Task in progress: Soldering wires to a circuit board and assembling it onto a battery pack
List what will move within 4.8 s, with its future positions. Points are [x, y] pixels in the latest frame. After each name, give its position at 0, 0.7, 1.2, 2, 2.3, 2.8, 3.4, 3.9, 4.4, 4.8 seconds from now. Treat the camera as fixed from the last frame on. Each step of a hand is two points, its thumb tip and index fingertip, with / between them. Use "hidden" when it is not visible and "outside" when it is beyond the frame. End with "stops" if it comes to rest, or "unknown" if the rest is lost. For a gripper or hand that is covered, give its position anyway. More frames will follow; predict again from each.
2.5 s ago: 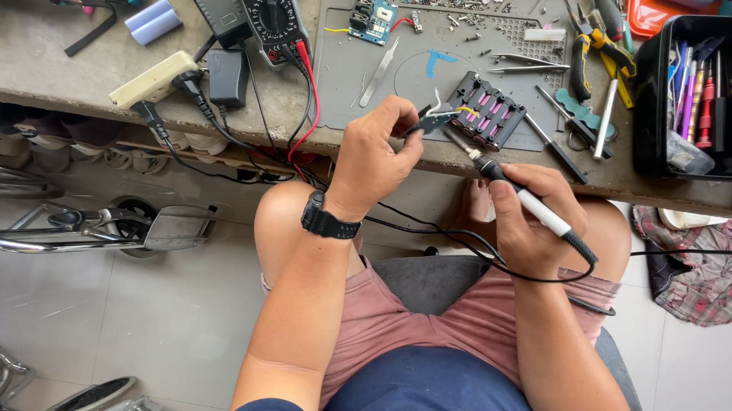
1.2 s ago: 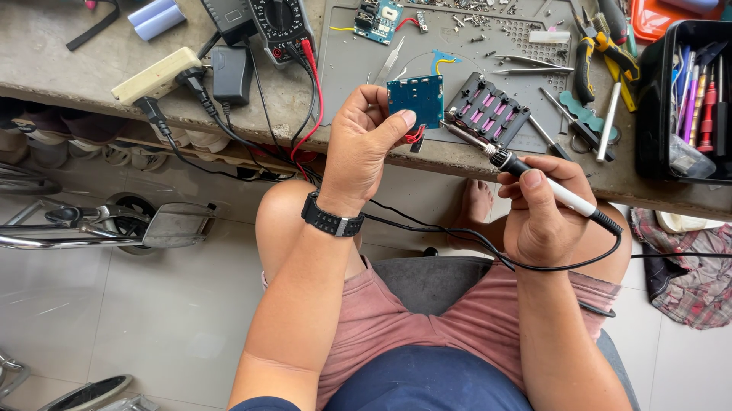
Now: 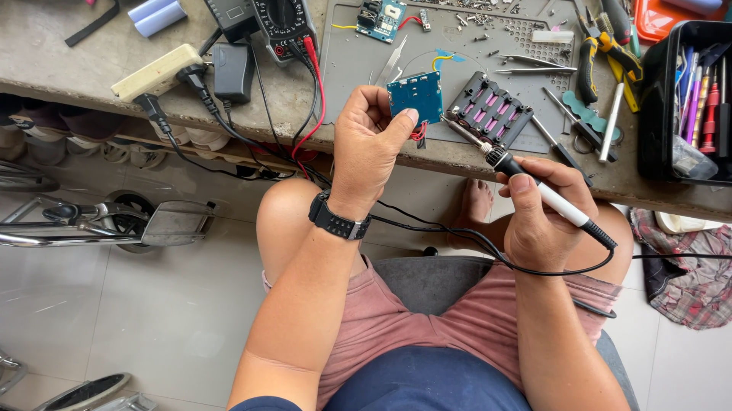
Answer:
blue circuit board with wires: [415, 98] [392, 79] [414, 88] [406, 83] [409, 86] [414, 90] [444, 109] [409, 87] [418, 89] [438, 100]
soldering iron: [533, 185] [519, 199] [516, 191] stops
left hand: [413, 113]/[395, 105] [391, 97]/[371, 104] [415, 105]/[393, 105] [402, 100]/[381, 101] [406, 101]/[386, 99] [414, 105]/[392, 104] [434, 121]/[420, 129] [405, 100]/[386, 98] [415, 106]/[396, 103] [430, 115]/[415, 116]
right hand: [520, 174]/[526, 166] [496, 183]/[514, 178] [491, 182]/[514, 173] [495, 183]/[516, 176] [491, 186]/[514, 178] stops

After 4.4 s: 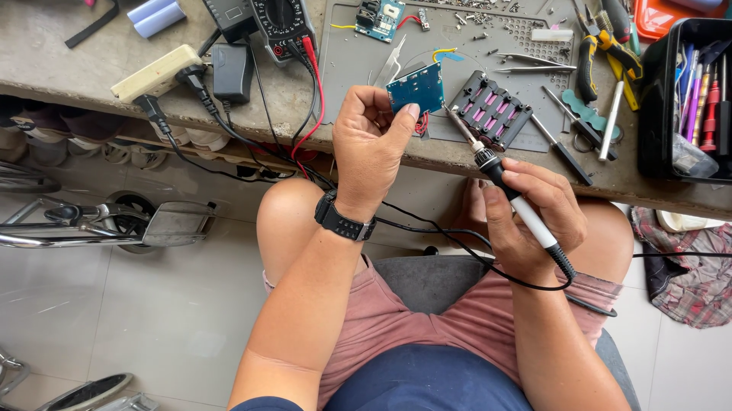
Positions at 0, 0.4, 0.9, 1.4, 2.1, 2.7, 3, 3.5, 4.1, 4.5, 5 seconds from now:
blue circuit board with wires: [416, 89] [436, 100] [407, 89] [410, 92] [401, 86] [396, 85] [389, 98] [414, 106] [424, 110] [434, 115] [438, 116]
soldering iron: [511, 194] [513, 195] [528, 195] [512, 199] [522, 197] [532, 197] [551, 197] [534, 199] [528, 199] [523, 197] [522, 197]
left hand: [414, 106]/[394, 103] [429, 115]/[413, 116] [399, 107]/[385, 102] [406, 105]/[389, 98] [400, 101]/[380, 96] [387, 105]/[375, 98] [386, 103]/[381, 84] [409, 108]/[399, 95] [418, 109]/[406, 94] [426, 117]/[415, 103] [429, 120]/[419, 106]
right hand: [487, 184]/[507, 178] [488, 181]/[508, 176] [507, 183]/[525, 179] [486, 188]/[507, 182] [503, 185]/[521, 184] [517, 188]/[533, 184] [539, 187]/[561, 182] [522, 192]/[540, 187] [508, 192]/[528, 184] [499, 188]/[522, 181] [499, 187]/[521, 180]

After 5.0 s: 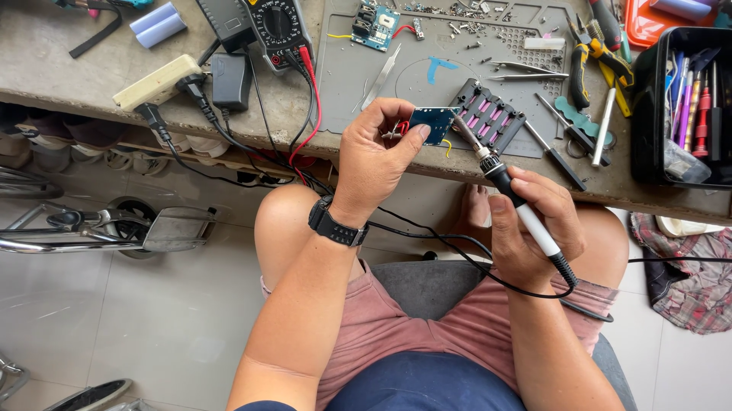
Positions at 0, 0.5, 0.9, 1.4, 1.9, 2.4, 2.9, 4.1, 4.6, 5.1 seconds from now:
blue circuit board with wires: [432, 123] [435, 119] [427, 124] [429, 125] [430, 129] [400, 108] [388, 103] [429, 117] [392, 97] [403, 102]
soldering iron: [516, 202] [514, 201] [540, 194] [525, 197] [525, 198] [529, 192] [504, 204] [504, 196] [523, 205] [507, 205]
left hand: [424, 127]/[414, 114] [426, 127]/[423, 119] [421, 126]/[413, 114] [423, 126]/[412, 112] [424, 128]/[415, 113] [395, 111]/[384, 100] [383, 106]/[365, 100] [421, 129]/[414, 128] [386, 106]/[369, 101] [397, 109]/[380, 105]
right hand: [493, 192]/[515, 185] [489, 193]/[508, 186] [524, 188]/[541, 178] [503, 191]/[524, 181] [503, 192]/[523, 181] [511, 184]/[531, 176] [483, 201]/[500, 190] [482, 187]/[498, 179] [506, 201]/[523, 189] [484, 202]/[506, 191]

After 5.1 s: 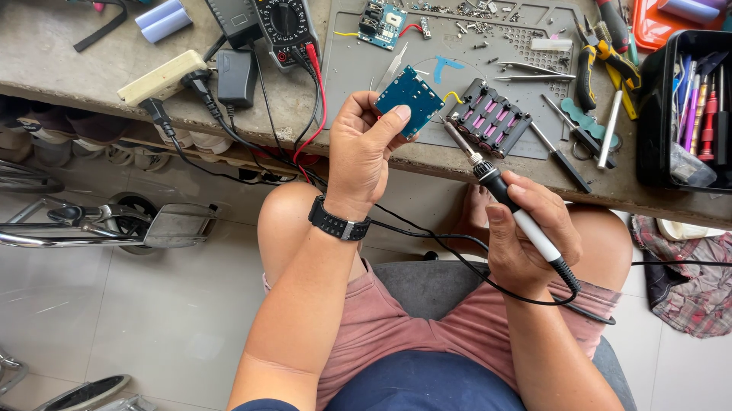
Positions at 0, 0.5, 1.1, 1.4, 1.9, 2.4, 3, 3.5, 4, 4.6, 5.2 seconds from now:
blue circuit board with wires: [409, 102] [405, 98] [449, 141] [380, 89] [389, 99] [338, 79] [330, 77] [338, 78] [375, 96] [523, 110] [509, 107]
soldering iron: [514, 207] [527, 212] [599, 174] [584, 167] [473, 116] [466, 62] outside outside outside stops
left hand: [404, 109]/[386, 104] [400, 106]/[378, 104] [412, 143]/[426, 163] [376, 114]/[348, 106] [384, 114]/[365, 114] [336, 92]/[316, 91] [328, 92]/[307, 86] [336, 92]/[316, 87] [373, 109]/[352, 100] [502, 109]/[519, 110] [456, 103]/[461, 84]
right hand: [490, 204]/[512, 192] [508, 213]/[529, 201] [589, 161]/[610, 158] [576, 176]/[591, 145] [422, 127]/[444, 110] [450, 56]/[462, 18] outside outside outside [557, 111]/[553, 94] [537, 111]/[544, 86]

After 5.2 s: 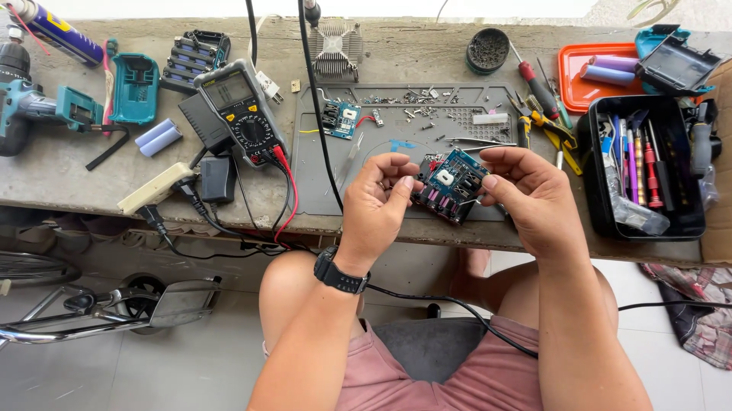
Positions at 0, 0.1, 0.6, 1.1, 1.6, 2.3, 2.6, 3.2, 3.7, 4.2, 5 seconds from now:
blue circuit board with wires: [459, 176] [461, 173] [464, 169] [467, 166] [454, 165] [438, 170] [439, 176] [443, 193] [463, 185] [468, 185] [442, 195]
left hand: [408, 179]/[409, 162] [406, 177]/[408, 161] [394, 173]/[395, 160] [392, 169]/[397, 164] [426, 180]/[422, 165] [425, 149]/[431, 141] [433, 149]/[431, 138] [443, 150]/[443, 143] [406, 188]/[426, 150] [424, 212]/[443, 144] [408, 227]/[431, 170]
right hand: [483, 178]/[486, 154] [486, 175]/[490, 152] [488, 173]/[492, 153] [494, 169]/[496, 150] [476, 173]/[480, 151] [501, 166]/[505, 151] [464, 196]/[476, 153] [451, 216]/[467, 151] [467, 209]/[495, 143] [473, 209]/[499, 144] [454, 217]/[465, 155]

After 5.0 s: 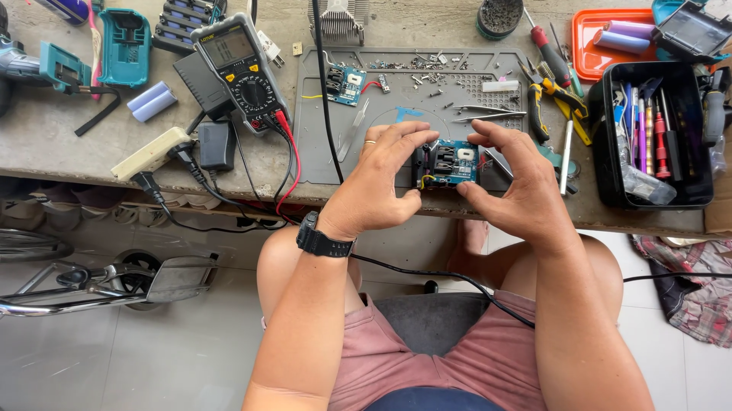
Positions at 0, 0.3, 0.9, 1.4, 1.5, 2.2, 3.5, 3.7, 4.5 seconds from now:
black battery pack with pink cells: [435, 166] [437, 168] [435, 163] [437, 161] [438, 162] [439, 162] [437, 156] [438, 151] [433, 149]
left hand: [414, 197]/[439, 137] [411, 196]/[438, 142] [430, 181]/[441, 134] [438, 184]/[448, 134] [439, 184]/[449, 134] [434, 182]/[449, 136] [434, 189]/[439, 144] stops
right hand: [462, 186]/[476, 119] [454, 187]/[464, 125] [460, 182]/[463, 127] [466, 180]/[468, 127] [467, 181]/[467, 129] [468, 180]/[468, 131] [468, 187]/[463, 139] [466, 186]/[460, 140] [467, 186]/[458, 144]

